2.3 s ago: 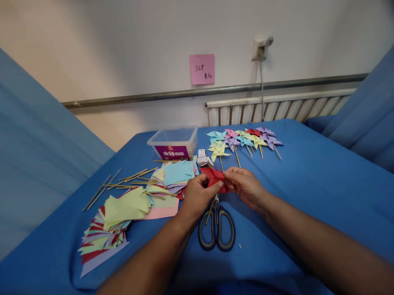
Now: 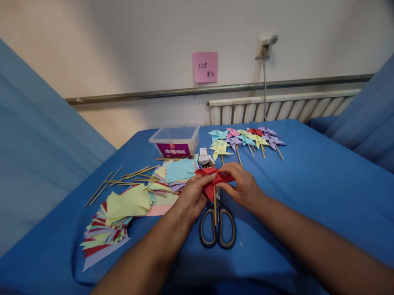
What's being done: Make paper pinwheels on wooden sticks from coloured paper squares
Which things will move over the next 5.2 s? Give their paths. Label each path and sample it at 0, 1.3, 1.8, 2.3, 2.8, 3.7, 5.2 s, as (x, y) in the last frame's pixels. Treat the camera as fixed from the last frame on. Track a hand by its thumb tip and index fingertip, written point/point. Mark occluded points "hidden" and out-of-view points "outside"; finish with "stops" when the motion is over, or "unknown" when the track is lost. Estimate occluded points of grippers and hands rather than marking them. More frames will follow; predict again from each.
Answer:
left hand: (218, 176)/(217, 173) (218, 177)/(218, 172) (219, 176)/(218, 173) (219, 176)/(220, 172) (215, 173)/(220, 174) (219, 179)/(222, 180) (218, 173)/(214, 170)
right hand: (218, 185)/(217, 174) (220, 183)/(219, 182) (220, 184)/(222, 184) (224, 170)/(224, 174) (221, 179)/(220, 175) (226, 178)/(223, 173) (218, 177)/(220, 179)

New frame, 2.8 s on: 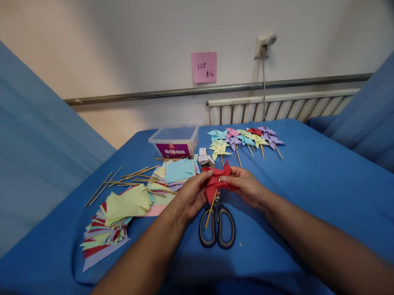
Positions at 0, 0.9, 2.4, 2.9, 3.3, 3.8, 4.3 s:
red paper pinwheel on a stick: (218, 179) (221, 177) (214, 173) (216, 173) (217, 173) (214, 172) (211, 173)
left hand: (215, 173)/(219, 174) (218, 179)/(221, 180) (217, 173)/(213, 170) (219, 174)/(216, 172) (220, 175)/(216, 172) (216, 172)/(213, 169) (212, 169)/(210, 166)

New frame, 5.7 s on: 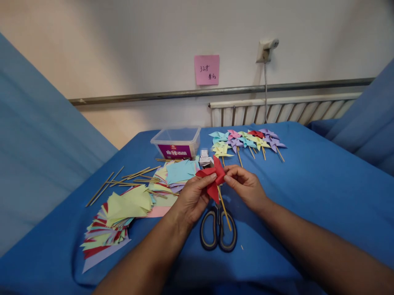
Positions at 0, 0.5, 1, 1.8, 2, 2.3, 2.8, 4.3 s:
red paper pinwheel on a stick: (215, 176) (218, 177) (223, 182) (227, 187) (227, 188) (228, 191) (227, 193) (222, 190)
left hand: (217, 174)/(218, 170) (221, 175)/(221, 171) (224, 180)/(226, 177) (228, 186)/(236, 184) (228, 188)/(237, 186) (230, 190)/(234, 187) (230, 191)/(234, 189) (230, 186)/(228, 184)
right hand: (225, 179)/(225, 181) (231, 169)/(227, 173) (229, 172)/(228, 180) (236, 169)/(226, 177) (236, 171)/(230, 180) (240, 172)/(234, 179) (231, 175)/(229, 181) (226, 180)/(222, 179)

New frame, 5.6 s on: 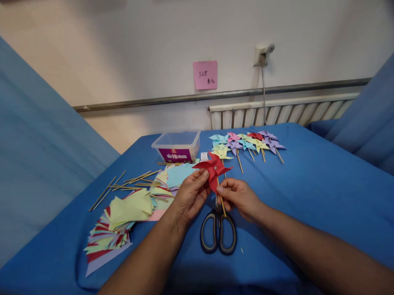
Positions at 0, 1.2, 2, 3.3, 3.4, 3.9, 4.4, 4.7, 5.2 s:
red paper pinwheel on a stick: (214, 169) (216, 178) (214, 179) (216, 181) (215, 180) (210, 177) (209, 178) (209, 176) (210, 168)
left hand: (211, 173)/(212, 171) (221, 180)/(221, 179) (220, 179)/(218, 175) (220, 179)/(220, 173) (218, 178)/(217, 172) (213, 174)/(210, 168) (212, 176)/(210, 171) (212, 175)/(210, 171) (209, 170)/(208, 166)
right hand: (217, 188)/(220, 194) (222, 179)/(222, 188) (221, 182)/(222, 184) (219, 188)/(226, 175) (218, 187)/(227, 172) (210, 198)/(216, 200) (210, 200)/(217, 199) (210, 199)/(216, 198) (211, 193)/(218, 196)

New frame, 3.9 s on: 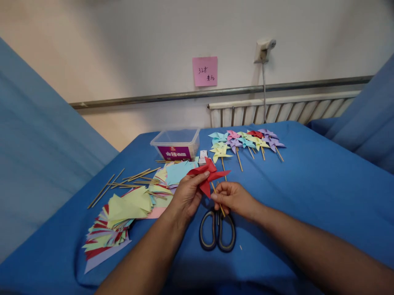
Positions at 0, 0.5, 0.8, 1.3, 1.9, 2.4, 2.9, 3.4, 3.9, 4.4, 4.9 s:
red paper pinwheel on a stick: (209, 175) (208, 176) (207, 174) (208, 166) (237, 152) stops
left hand: (212, 172)/(209, 166) (211, 174)/(209, 169) (211, 173)/(209, 169) (208, 168)/(207, 164) (209, 171)/(209, 169) (212, 176)/(212, 172) (215, 177)/(214, 174) (216, 179)/(215, 176) (220, 183)/(218, 180) (191, 177)/(188, 167) (186, 181)/(183, 174)
right hand: (209, 196)/(215, 198) (208, 198)/(215, 197) (208, 197)/(215, 196) (210, 191)/(216, 194) (239, 166)/(241, 171) (236, 163)/(236, 169) (236, 162)/(236, 170) (234, 164)/(236, 168) (235, 166)/(237, 170) (220, 186)/(223, 190) (221, 190)/(222, 193)

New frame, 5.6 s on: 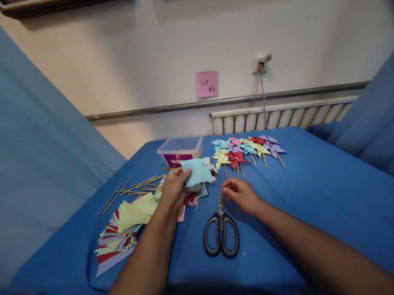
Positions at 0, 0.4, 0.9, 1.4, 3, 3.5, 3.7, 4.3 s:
light blue paper square: (197, 171) (220, 184) (223, 189) (223, 189) (227, 184) stops
bunch of wooden sticks: (147, 183) (147, 183) (147, 183) hidden (202, 184) (211, 193) stops
left hand: (193, 170)/(189, 169) (215, 183)/(212, 177) (174, 183)/(175, 173) unknown
right hand: (223, 189)/(222, 189) (227, 178)/(230, 186) (224, 184)/(229, 190) (224, 185)/(228, 190) (226, 181)/(229, 184) stops

